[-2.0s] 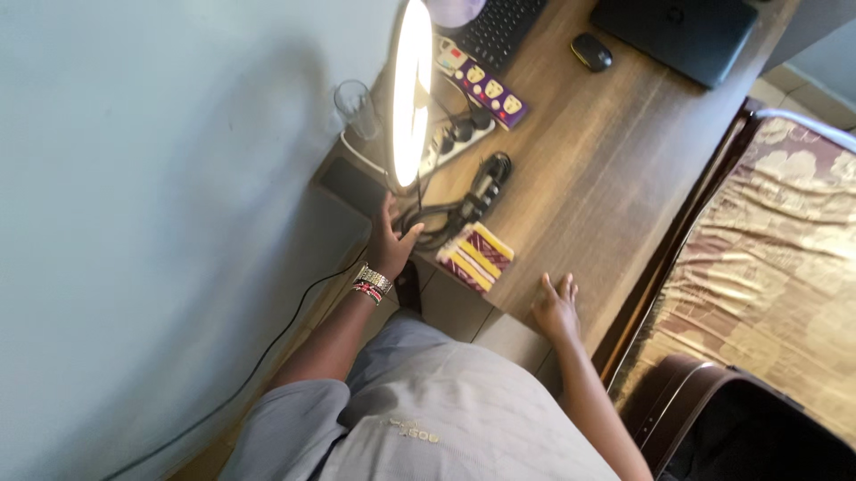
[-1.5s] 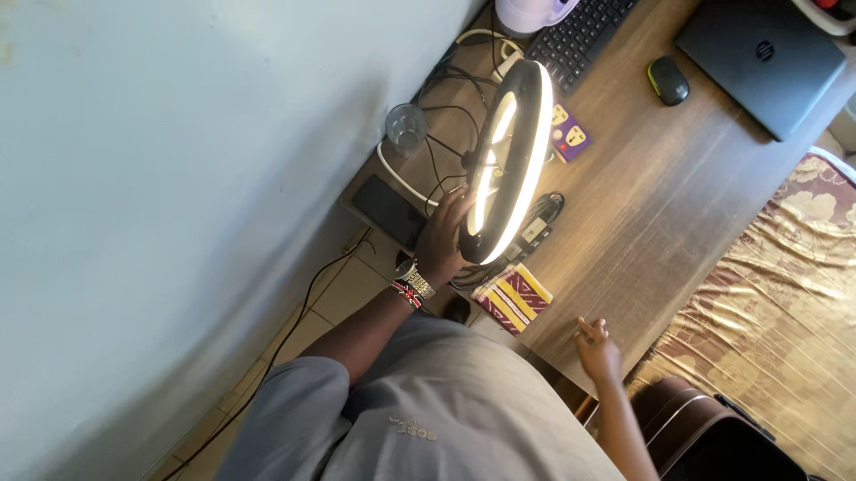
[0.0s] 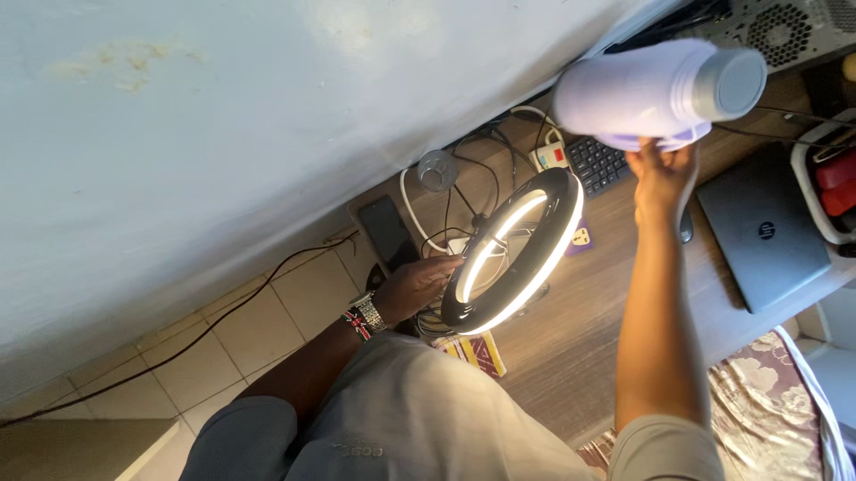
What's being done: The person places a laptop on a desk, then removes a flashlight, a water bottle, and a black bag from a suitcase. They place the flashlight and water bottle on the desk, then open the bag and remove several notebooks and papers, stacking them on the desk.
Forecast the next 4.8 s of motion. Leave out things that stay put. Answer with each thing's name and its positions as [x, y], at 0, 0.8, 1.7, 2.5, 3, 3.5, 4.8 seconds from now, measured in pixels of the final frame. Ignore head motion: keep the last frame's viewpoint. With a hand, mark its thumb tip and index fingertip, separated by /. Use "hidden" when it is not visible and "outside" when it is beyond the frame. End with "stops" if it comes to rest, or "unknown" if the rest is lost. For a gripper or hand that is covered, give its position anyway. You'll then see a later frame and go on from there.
lavender thermos flask: [649, 91] [519, 155] [559, 156] stops
left hand: [444, 281]/[459, 260] [434, 237]/[445, 189] [410, 286]/[408, 285] [456, 376]/[464, 381] [422, 479]/[425, 479] outside outside
right hand: [642, 137]/[663, 123] [522, 169]/[524, 155] [515, 274]/[511, 265] [446, 422]/[460, 403] outside outside outside

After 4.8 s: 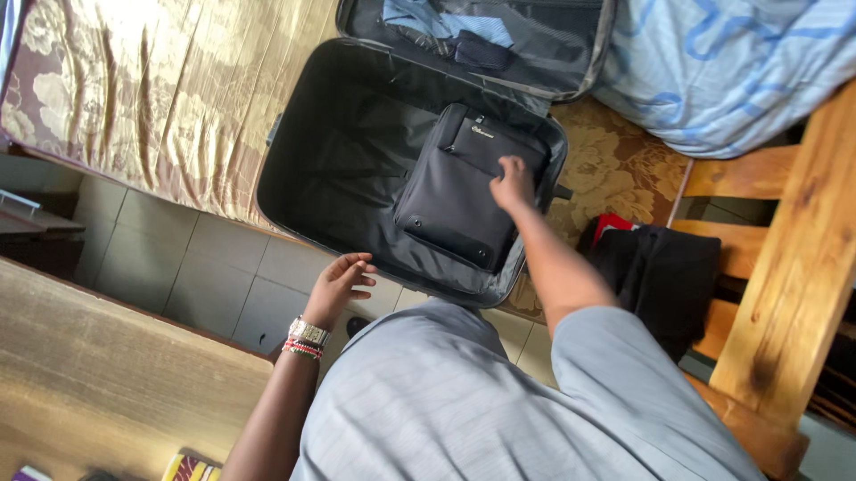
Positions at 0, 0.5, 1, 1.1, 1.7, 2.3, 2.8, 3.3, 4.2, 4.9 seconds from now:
black laptop bag: [469, 187] [470, 188] [449, 216] [445, 216] [449, 249] [452, 282] [418, 307] [353, 351] [146, 425] [187, 334]
left hand: [361, 262]/[370, 257] [371, 263]/[376, 258] [405, 246]/[410, 231] [420, 241]/[425, 221] [450, 269]/[462, 234] [412, 324]/[416, 304] [311, 400]/[316, 383] [260, 447]/[268, 427] outside/[182, 424] [157, 421]/[168, 437]
right hand: [497, 173]/[501, 156] [509, 151]/[518, 139] [465, 224]/[472, 219] [459, 235]/[465, 229] [476, 232]/[475, 216] [478, 266]/[477, 261] [429, 282]/[434, 284] [385, 330]/[396, 336] outside [121, 288]/[122, 274]

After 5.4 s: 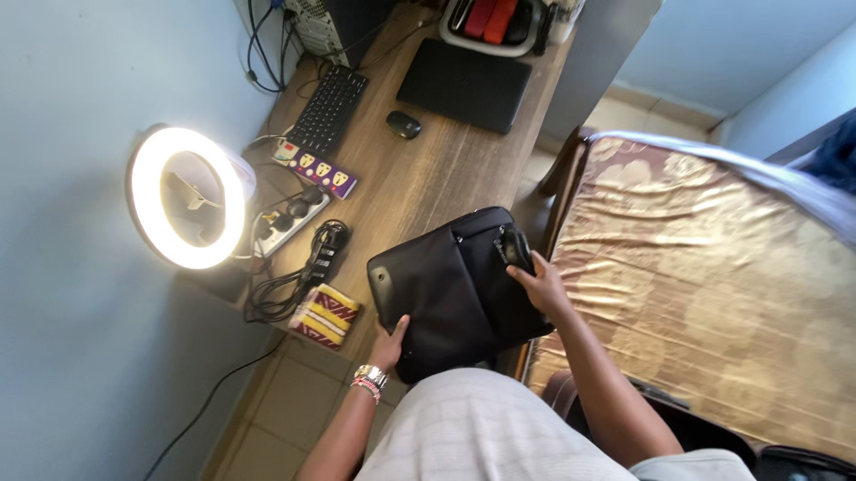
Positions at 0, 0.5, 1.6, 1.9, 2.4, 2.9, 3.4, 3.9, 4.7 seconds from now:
black laptop bag: [457, 294] [459, 279] [456, 242] [455, 238] [457, 234] [443, 225] [472, 207] [473, 150] [477, 143]
left hand: [407, 318]/[378, 314] [414, 305]/[385, 303] [424, 279]/[392, 289] [427, 274]/[390, 288] [424, 273]/[395, 283] [405, 282]/[402, 287] [428, 251]/[432, 247] [457, 177]/[420, 148] [449, 164]/[445, 170]
right hand: [510, 268]/[516, 254] [509, 243]/[511, 234] [543, 184]/[543, 190] [530, 185]/[527, 202] [523, 181]/[521, 185] [503, 162]/[501, 160] [495, 189]/[469, 177] [478, 196]/[429, 186] [502, 126]/[477, 114]

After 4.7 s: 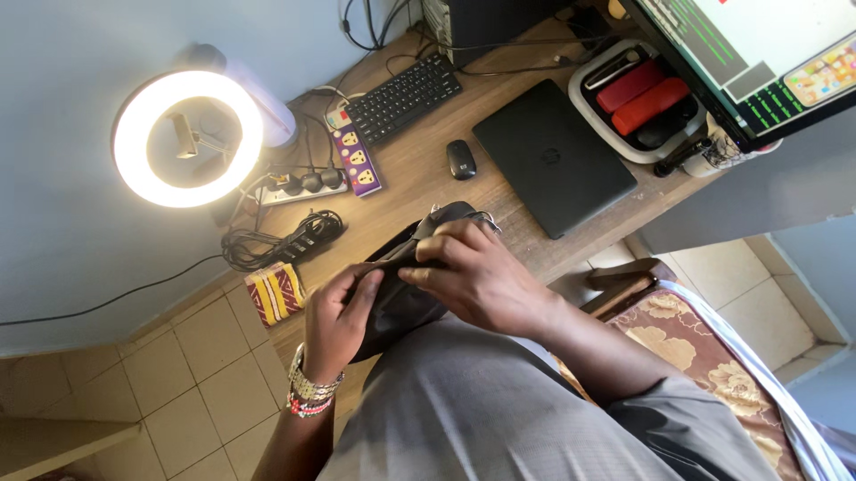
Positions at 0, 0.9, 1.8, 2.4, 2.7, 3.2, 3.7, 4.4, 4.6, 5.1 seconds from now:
black laptop bag: [408, 281] [403, 287] [410, 267] [408, 270] [401, 279] [396, 277] [397, 280] [427, 257] stops
left hand: [377, 275]/[378, 270] [373, 285]/[373, 243] [345, 247]/[352, 231] [342, 277]/[353, 251] [324, 293]/[342, 265] [336, 336]/[344, 316] [355, 311]/[358, 271] [345, 292]/[353, 268] [334, 279]/[342, 257] [344, 282]/[354, 259]
right hand: [431, 293]/[406, 271] [427, 293]/[422, 288] [457, 313]/[451, 305] [484, 233]/[480, 219] [405, 273]/[388, 244] [404, 250]/[415, 239] [412, 260]/[406, 251] [510, 205]/[503, 188] [516, 214]/[509, 197] [517, 209]/[517, 202]

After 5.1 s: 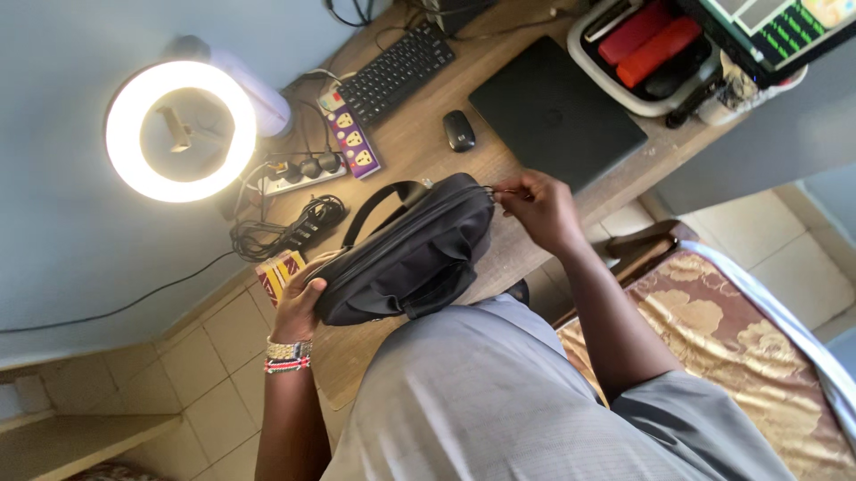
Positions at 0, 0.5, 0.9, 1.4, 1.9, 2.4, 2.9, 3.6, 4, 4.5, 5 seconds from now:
black laptop bag: [404, 251] [379, 281] [387, 273] [382, 283] [381, 280] [392, 270] [396, 273] [384, 267] [373, 280] [376, 274] [383, 274]
bundle of brown paper envelopes: hidden hidden hidden hidden hidden [305, 306] [305, 306] [305, 306] [305, 306] [281, 324] [317, 309]
left hand: [322, 281]/[335, 257] [318, 279]/[329, 252] [324, 298]/[317, 279] [337, 286]/[328, 274] [307, 307]/[306, 297] [319, 327]/[316, 317] [337, 269]/[336, 248] [363, 313]/[352, 292] [361, 351]/[352, 331] [370, 353]/[346, 328] [359, 357]/[348, 330]
right hand: [498, 197]/[499, 189] [396, 216]/[401, 211] [314, 295]/[316, 285] [339, 289]/[330, 266] [396, 266]/[392, 249] [409, 270]/[410, 258] [424, 319]/[425, 301] [413, 321]/[405, 298] [377, 264]/[368, 249] [366, 251]/[378, 225] [396, 270]/[385, 237]

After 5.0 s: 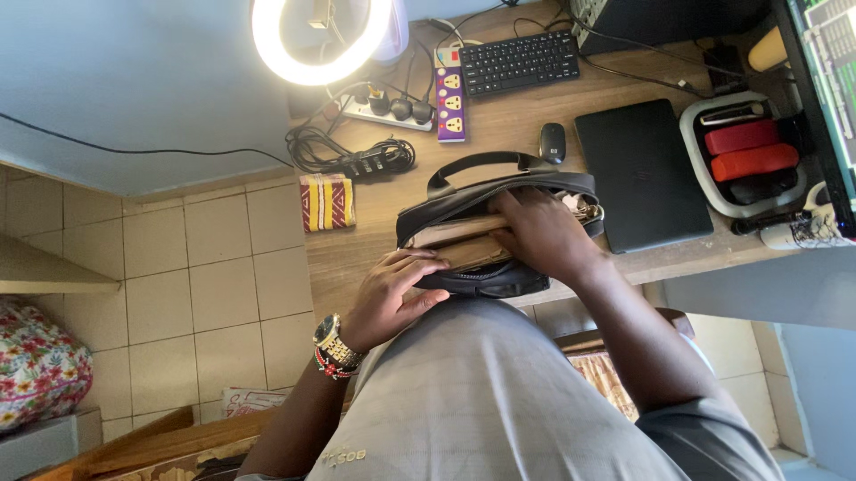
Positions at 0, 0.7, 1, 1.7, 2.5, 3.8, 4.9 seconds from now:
black laptop bag: [492, 232] [512, 235] [516, 243] [513, 256] [528, 263] [423, 204] [402, 177]
bundle of brown paper envelopes: [479, 231] [510, 237] [532, 249] [721, 237] [593, 126] [662, 196] [543, 231]
left hand: [447, 296]/[444, 268] [439, 215]/[451, 180] [441, 230]/[459, 197] [463, 232]/[461, 205] [441, 203]/[434, 186] [346, 214]/[348, 193] [344, 188]/[343, 173]
right hand: [495, 236]/[497, 202] [481, 229]/[471, 223] [492, 236]/[486, 233] [577, 212]/[535, 175] [607, 212]/[611, 166] [650, 261]/[663, 252] [543, 268]/[542, 268]

